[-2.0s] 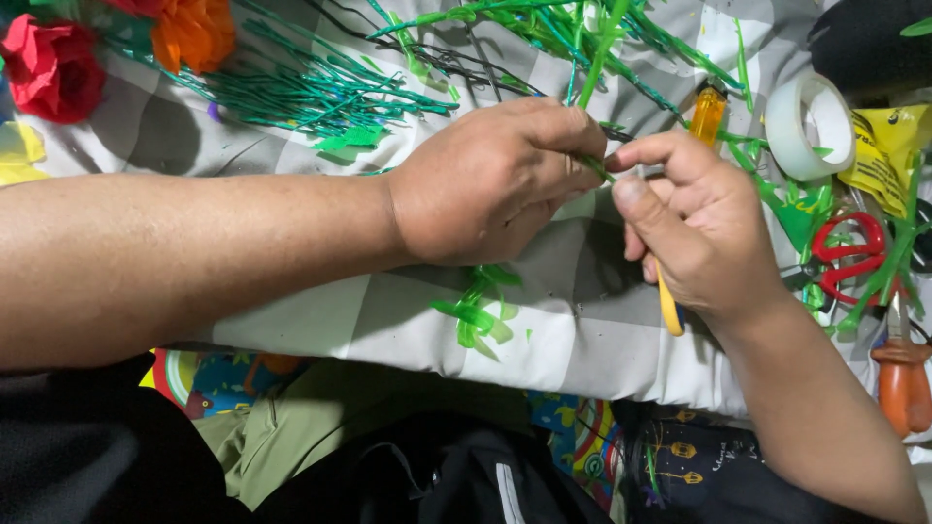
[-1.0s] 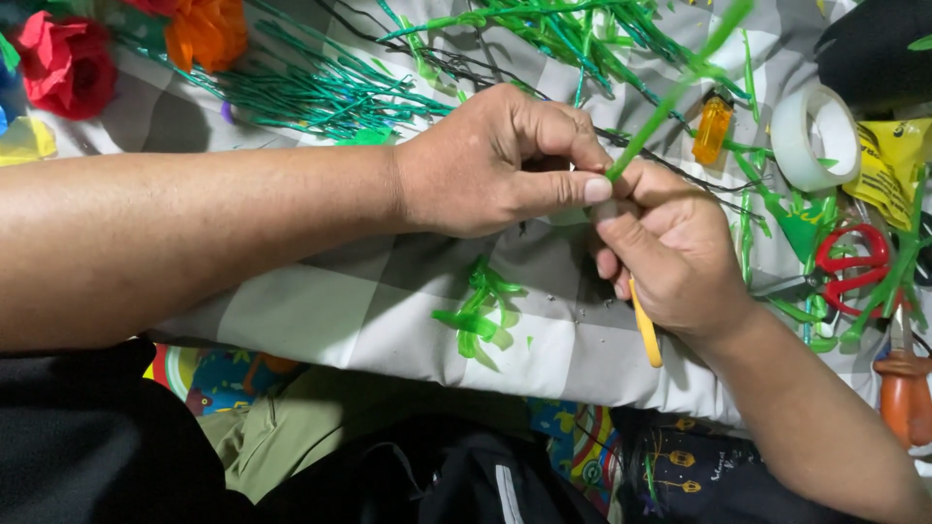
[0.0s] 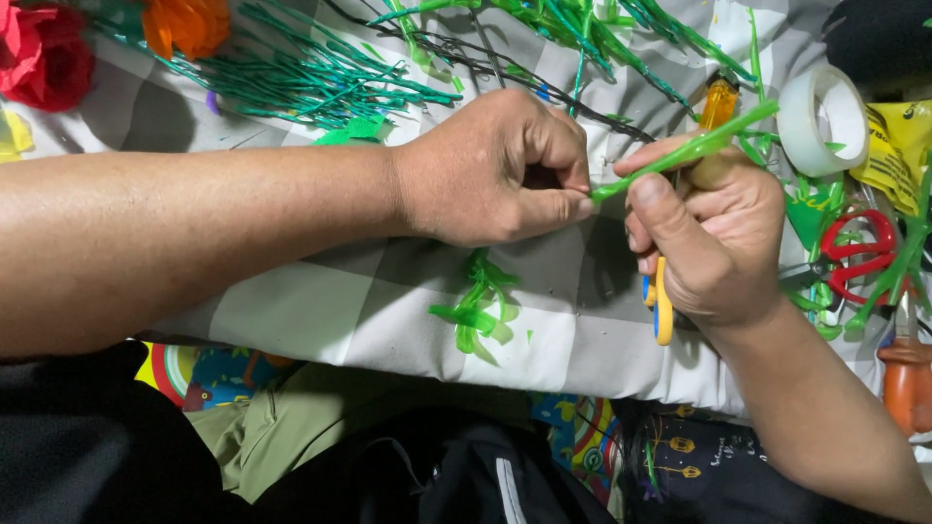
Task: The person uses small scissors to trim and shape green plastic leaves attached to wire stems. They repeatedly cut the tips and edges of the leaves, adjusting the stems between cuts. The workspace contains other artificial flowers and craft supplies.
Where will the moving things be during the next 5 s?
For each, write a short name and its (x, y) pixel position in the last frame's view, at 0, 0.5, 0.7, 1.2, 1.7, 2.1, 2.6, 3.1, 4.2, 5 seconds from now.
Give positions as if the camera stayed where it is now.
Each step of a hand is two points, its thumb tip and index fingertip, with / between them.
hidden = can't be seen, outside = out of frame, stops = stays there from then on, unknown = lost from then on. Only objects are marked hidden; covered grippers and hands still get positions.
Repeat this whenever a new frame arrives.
small yellow-handled scissors: (661, 265) (671, 270) (683, 273) (651, 248) (653, 268) (655, 270) (647, 259) (610, 223) (631, 205) (631, 205)
green plastic leaf stem: (677, 154) (627, 172) (611, 187) (585, 187) (597, 198) (596, 183) (590, 187) (574, 130) (574, 266) (633, 179)
left hand: (591, 204)/(564, 211) (590, 149)/(577, 159) (596, 155)/(588, 157) (585, 207)/(593, 195) (608, 204)/(590, 192) (600, 196)/(596, 175) (590, 178)/(578, 185) (570, 95)/(555, 98) (578, 217)/(600, 210) (597, 189)/(603, 184)
right hand: (640, 178)/(620, 175) (633, 183)/(641, 178) (642, 191)/(623, 184) (595, 211)/(607, 227) (597, 198)/(601, 203) (606, 184)/(605, 188) (598, 191)/(608, 191) (620, 260)/(632, 260) (576, 342)/(618, 331) (707, 163)/(704, 146)

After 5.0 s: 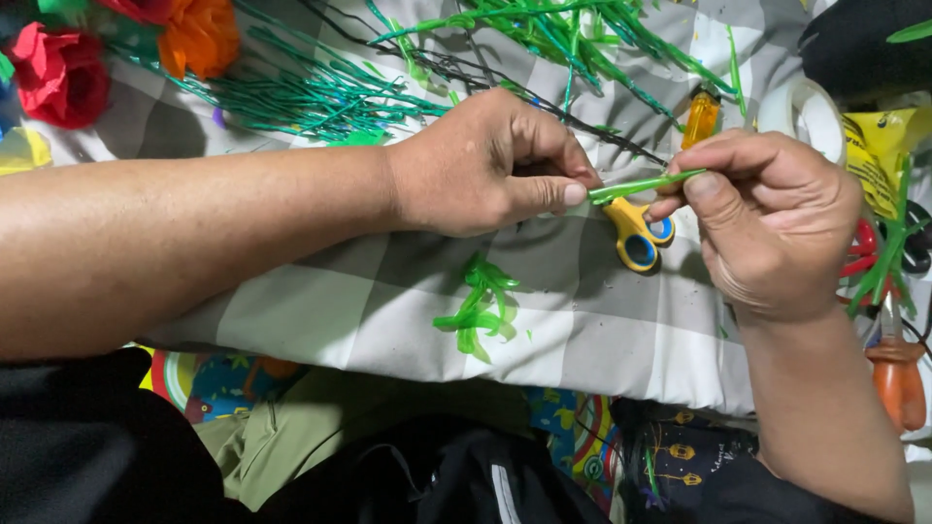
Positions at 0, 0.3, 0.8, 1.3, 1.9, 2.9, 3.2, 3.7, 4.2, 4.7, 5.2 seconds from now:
small yellow-handled scissors: (622, 214) (622, 214) hidden hidden (607, 212) (620, 205) (609, 201) (642, 174) (626, 164) (679, 206) (593, 194)
green plastic leaf stem: (619, 189) (596, 198) (590, 191) (585, 190) (566, 128) (558, 105) (557, 105) (570, 130) (584, 153) (590, 182) (563, 117)
left hand: (585, 199)/(590, 194) (585, 209)/(566, 220) (584, 206)/(575, 224) (575, 194)/(570, 211) (569, 129)/(559, 152) (559, 99)/(546, 116) (562, 98)/(544, 107) (571, 131)/(554, 136) (577, 158)/(566, 163) (579, 195)/(568, 201) (569, 109)/(545, 127)
right hand: (688, 173)/(686, 158) (656, 164)/(660, 160) (595, 194)/(593, 188) (602, 187)/(593, 184) (638, 233)/(629, 205) (654, 246)/(642, 205) (650, 245)/(630, 186) (660, 200)/(639, 155) (616, 212)/(600, 160) (596, 191)/(605, 186) (629, 257)/(590, 175)

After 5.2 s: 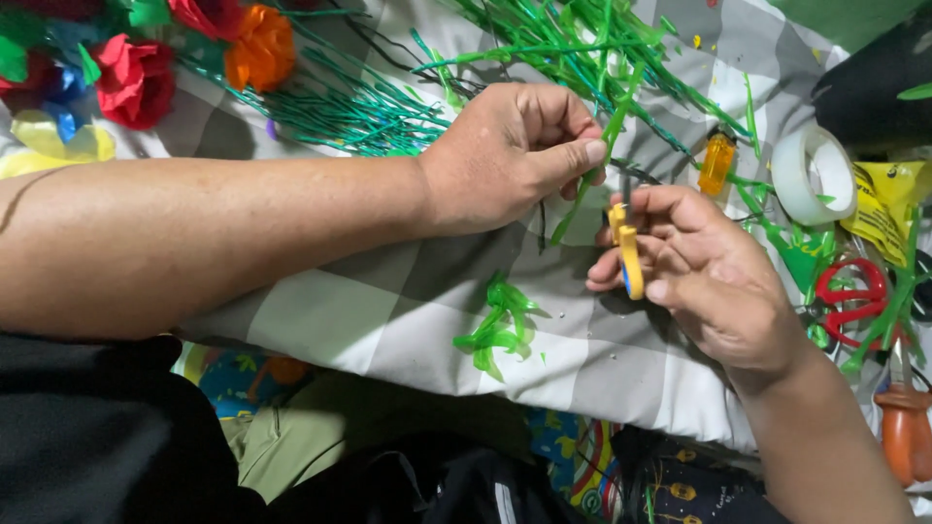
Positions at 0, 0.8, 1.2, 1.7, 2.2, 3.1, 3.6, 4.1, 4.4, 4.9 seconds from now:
green plastic leaf stem: (600, 153) (598, 138) (599, 139) (601, 141) (602, 139) (601, 137) (608, 133) (613, 139) stops
left hand: (606, 146)/(582, 161) (598, 137)/(584, 145) (599, 139)/(582, 148) (602, 145)/(585, 154) (604, 146)/(586, 158) (601, 142)/(583, 146) (598, 139)/(588, 140) (596, 143)/(586, 145) (596, 156)/(603, 137) (598, 155)/(586, 118)
right hand: (657, 287)/(620, 207) (631, 284)/(605, 239) (635, 280)/(606, 239) (643, 287)/(600, 242) (628, 280)/(595, 236) (636, 281)/(592, 240) (655, 288)/(599, 251) (651, 291)/(593, 252) (648, 288)/(592, 252) (647, 282)/(594, 245)

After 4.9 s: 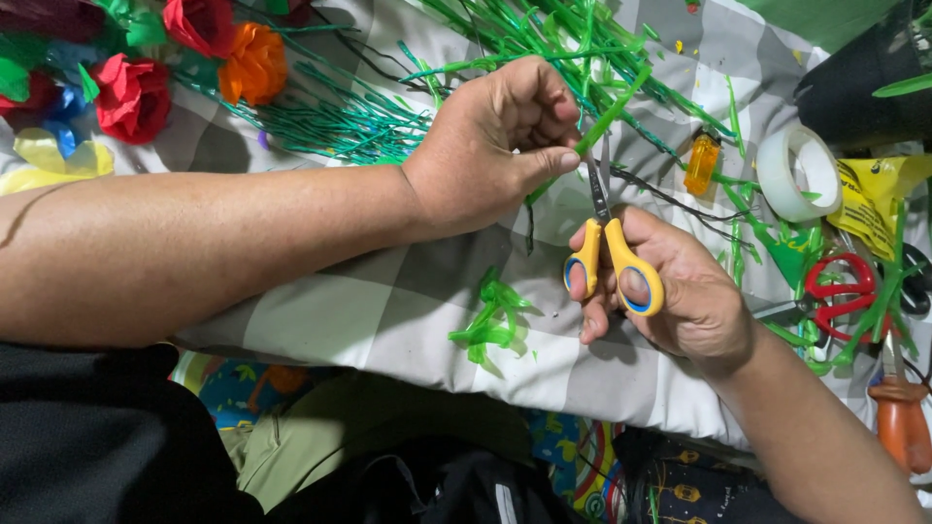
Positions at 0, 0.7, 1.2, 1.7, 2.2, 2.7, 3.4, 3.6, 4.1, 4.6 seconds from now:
green plastic leaf stem: (585, 144) (583, 147) (569, 156) (565, 163) (572, 175) (575, 172) stops
left hand: (577, 158)/(563, 122) (578, 131)/(584, 117) (568, 115)/(549, 127) (574, 119)/(547, 131) (579, 128)/(547, 142) (576, 124)/(554, 151) (570, 129)/(550, 137) stops
right hand: (626, 280)/(577, 246) (601, 277)/(584, 229) (617, 281)/(582, 239) (610, 277)/(601, 219) (625, 255)/(612, 207) (630, 254)/(613, 205) (626, 254)/(618, 198) (623, 256)/(615, 198) (630, 251)/(621, 199) (632, 251)/(621, 204)

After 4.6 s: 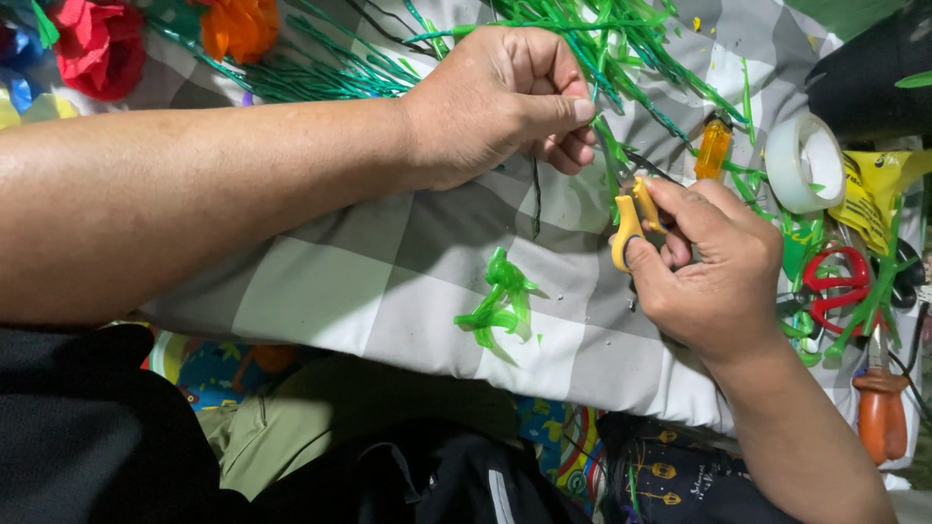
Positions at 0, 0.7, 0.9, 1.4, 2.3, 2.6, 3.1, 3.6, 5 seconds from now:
small yellow-handled scissors: (629, 196) (626, 195) (626, 195) (694, 201) (736, 233) (754, 245) (739, 251) (714, 238) (702, 242)
green plastic leaf stem: (606, 143) (608, 146) (608, 146) (643, 157) (652, 172) (676, 165) (719, 186) (694, 168) (678, 174)
left hand: (600, 108)/(576, 107) (600, 119)/(577, 115) (597, 118)/(577, 116) (594, 105)/(564, 105) (605, 164)/(570, 152) (606, 163)/(565, 152) (610, 194)/(574, 178) (609, 223)/(599, 211) (620, 224)/(614, 209)
right hand: (649, 234)/(642, 184) (644, 237)/(639, 185) (642, 239)/(639, 185) (673, 228)/(678, 178) (654, 180)/(682, 158) (671, 187)/(710, 194) (652, 195)/(677, 195) (650, 197)/(654, 212) (622, 208)/(619, 203)

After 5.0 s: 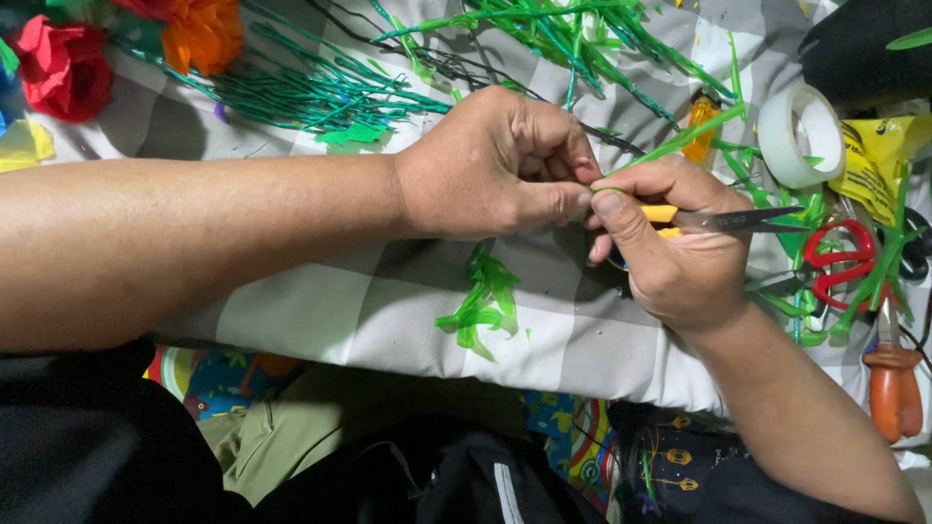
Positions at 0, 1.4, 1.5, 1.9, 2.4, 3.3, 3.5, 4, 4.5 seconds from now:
small yellow-handled scissors: (684, 221) (594, 224) (598, 219) (602, 234) (595, 230) (589, 239) stops
green plastic leaf stem: (655, 151) (628, 96) (637, 105) (618, 157) (607, 168) (610, 139) stops
left hand: (598, 207)/(591, 192) (580, 144)/(564, 138) (585, 151)/(569, 150) (591, 175)/(579, 172) (592, 175)/(575, 173) (564, 191)/(560, 147) (557, 195)/(555, 152) (562, 206)/(550, 160) (564, 200)/(549, 173)
right hand: (601, 191)/(599, 186) (606, 224)/(617, 219) (614, 209)/(613, 201) (599, 207)/(595, 151) (595, 208)/(592, 160) (583, 215)/(579, 174) (582, 221)/(579, 177) (583, 220)/(580, 185) (589, 218)/(588, 182)

